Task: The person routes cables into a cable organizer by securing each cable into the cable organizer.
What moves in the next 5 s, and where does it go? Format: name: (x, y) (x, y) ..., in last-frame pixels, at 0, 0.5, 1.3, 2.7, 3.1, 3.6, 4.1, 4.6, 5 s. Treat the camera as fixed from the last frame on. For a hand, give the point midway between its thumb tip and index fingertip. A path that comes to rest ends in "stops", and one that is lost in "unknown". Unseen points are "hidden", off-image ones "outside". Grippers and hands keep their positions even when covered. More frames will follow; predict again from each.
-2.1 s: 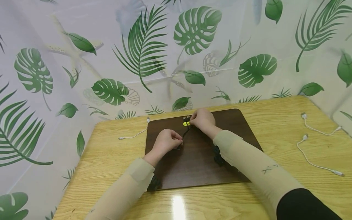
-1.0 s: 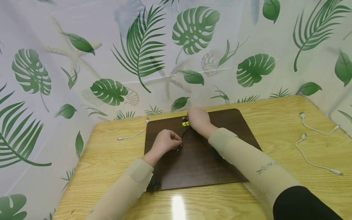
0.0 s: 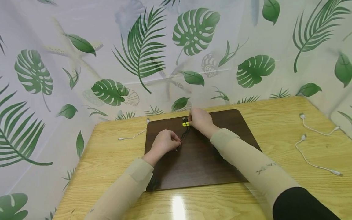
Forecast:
black cable: (185, 133) (185, 134) (183, 134) (173, 142) stops
left hand: (185, 141) (185, 141) (183, 141) (163, 137) (153, 136) (146, 135) (139, 135) stops
right hand: (195, 122) (194, 123) (194, 122) (172, 124) (165, 126) (158, 126) (155, 127) stops

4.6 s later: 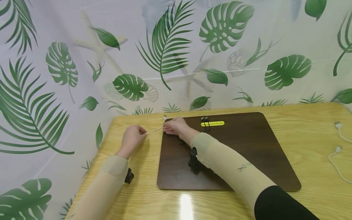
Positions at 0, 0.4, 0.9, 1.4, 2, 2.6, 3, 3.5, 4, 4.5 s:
short white cable: (155, 130) (154, 130) (155, 131) (155, 134) (159, 135) (162, 132) (168, 131) (174, 129) (178, 128) (182, 127)
left hand: (153, 132) (153, 131) (154, 133) (157, 136) (162, 135) (165, 135) (168, 136) (172, 135) (175, 135) (179, 134)
right hand: (170, 123) (169, 124) (168, 125) (167, 128) (166, 129) (169, 124) (174, 121) (179, 118) (184, 115) (188, 114)

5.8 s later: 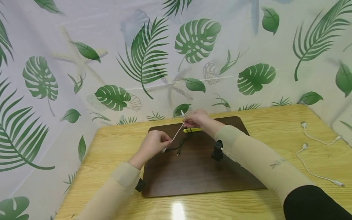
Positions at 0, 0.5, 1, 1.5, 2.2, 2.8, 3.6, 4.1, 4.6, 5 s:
short white cable: (178, 132) (185, 134) (189, 135) (192, 136) stops
left hand: (177, 140) (184, 141) (188, 143) (190, 145) stops
right hand: (188, 119) (195, 121) (198, 123) (199, 126) stops

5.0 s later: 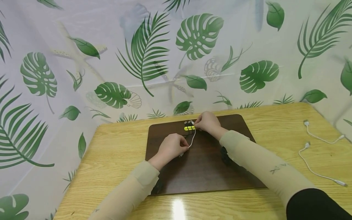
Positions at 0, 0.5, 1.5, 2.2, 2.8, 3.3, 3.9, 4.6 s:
left hand: (193, 145) (190, 145) (193, 142) (200, 140) (210, 139) (219, 141) (230, 144) (243, 148)
right hand: (200, 125) (200, 125) (201, 126) (208, 129) (218, 134) (229, 137) (243, 141) (266, 147)

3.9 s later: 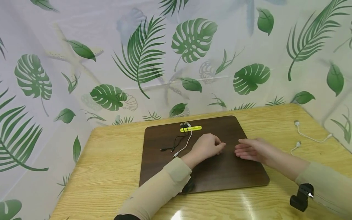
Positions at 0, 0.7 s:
left hand: (225, 144) (238, 148)
right hand: (238, 142) (259, 147)

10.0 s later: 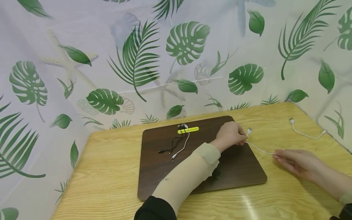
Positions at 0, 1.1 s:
white USB cable: (258, 148) (239, 142)
left hand: (246, 136) (229, 131)
right hand: (272, 149) (254, 143)

